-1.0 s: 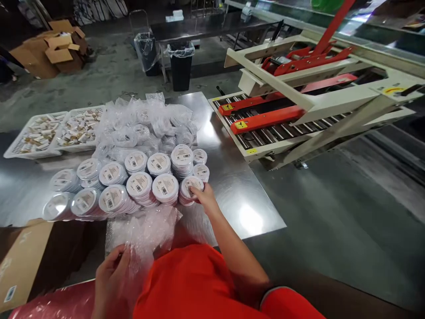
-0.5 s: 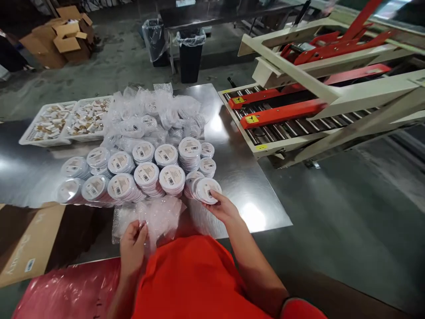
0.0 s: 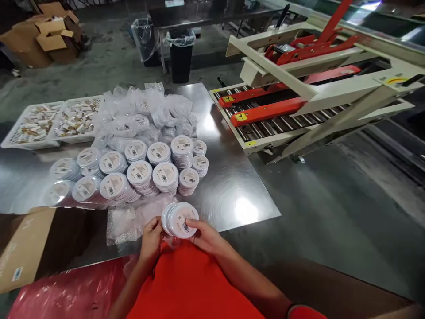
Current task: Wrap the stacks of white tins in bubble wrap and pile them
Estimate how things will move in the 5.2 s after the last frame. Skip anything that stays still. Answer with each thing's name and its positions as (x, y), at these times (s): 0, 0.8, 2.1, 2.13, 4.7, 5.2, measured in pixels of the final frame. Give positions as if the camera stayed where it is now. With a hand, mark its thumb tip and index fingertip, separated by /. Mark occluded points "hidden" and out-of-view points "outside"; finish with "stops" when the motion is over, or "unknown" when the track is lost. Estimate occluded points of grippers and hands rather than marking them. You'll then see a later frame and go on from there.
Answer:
stack of white tins: (181, 220) (182, 218) (179, 231) (179, 229) hidden hidden
bubble wrap pouch: (166, 234) (159, 209) (168, 222) (166, 221) hidden hidden
bubble wrap pouch: hidden hidden hidden hidden (145, 217) (131, 228)
left hand: (167, 219)/(166, 224) (172, 228)/(175, 233) (168, 223)/(162, 236) (167, 224)/(162, 237) (140, 223)/(141, 217) (105, 225)/(112, 230)
right hand: (184, 218)/(178, 217) (183, 230)/(186, 207) (185, 220)/(189, 227) (186, 219)/(190, 226) unknown

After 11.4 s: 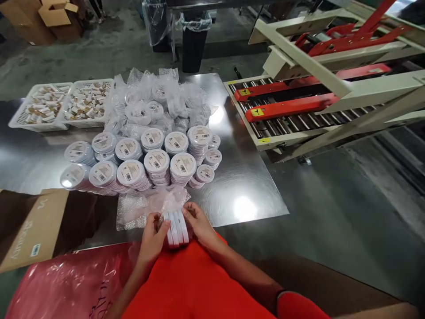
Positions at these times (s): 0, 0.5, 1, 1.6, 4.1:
left hand: (168, 218)/(163, 220) (169, 222)/(163, 220) (167, 219)/(165, 229) unknown
right hand: (182, 209)/(184, 210) (183, 210)/(184, 210) (186, 216)/(184, 220) (182, 216)/(186, 214) (201, 172)/(201, 174)

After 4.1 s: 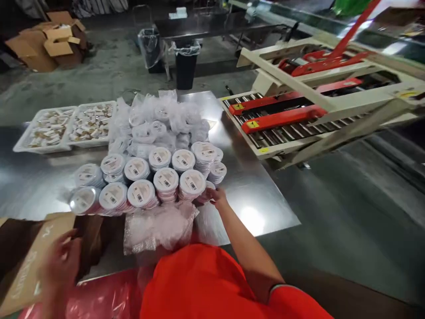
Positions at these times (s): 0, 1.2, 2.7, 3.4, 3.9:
stack of white tins: (206, 191) (211, 226) (194, 251) (190, 257) (183, 246)
bubble wrap pouch: hidden (141, 253) (172, 232) (161, 245) (173, 238)
left hand: (92, 242)/(94, 237) (138, 246)/(134, 243) (172, 242)/(172, 246) (182, 245)/(181, 249) (164, 241)/(161, 248)
right hand: (207, 186)/(207, 189) (214, 224)/(212, 222) (195, 267)/(189, 233) (193, 242)/(185, 239) (192, 236)/(196, 241)

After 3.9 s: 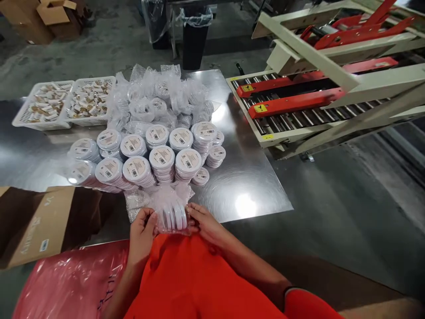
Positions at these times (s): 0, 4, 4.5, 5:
stack of white tins: hidden (210, 202) (204, 207) (167, 223)
left hand: (158, 211)/(155, 218) (126, 218)/(126, 219) (135, 209)/(135, 215) unknown
right hand: (185, 208)/(189, 214) (213, 199)/(213, 196) (208, 204)/(204, 201) (174, 219)/(167, 215)

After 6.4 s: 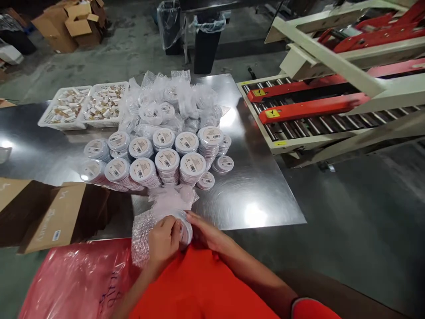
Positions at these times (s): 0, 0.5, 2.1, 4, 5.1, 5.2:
stack of white tins: (182, 230) (177, 216) hidden hidden hidden hidden
bubble wrap pouch: (151, 232) (173, 211) (107, 137) hidden hidden hidden
stack of white tins: (224, 165) (224, 165) hidden (210, 218) (202, 221) (201, 211)
bubble wrap pouch: hidden hidden hidden (170, 207) (164, 225) (157, 214)
left hand: (175, 219)/(175, 229) (159, 218)/(155, 231) (102, 129)/(108, 130) (156, 205)/(154, 201) (166, 212)/(164, 213) (145, 210)/(142, 211)
right hand: (183, 214)/(179, 216) (188, 210)/(191, 216) unknown

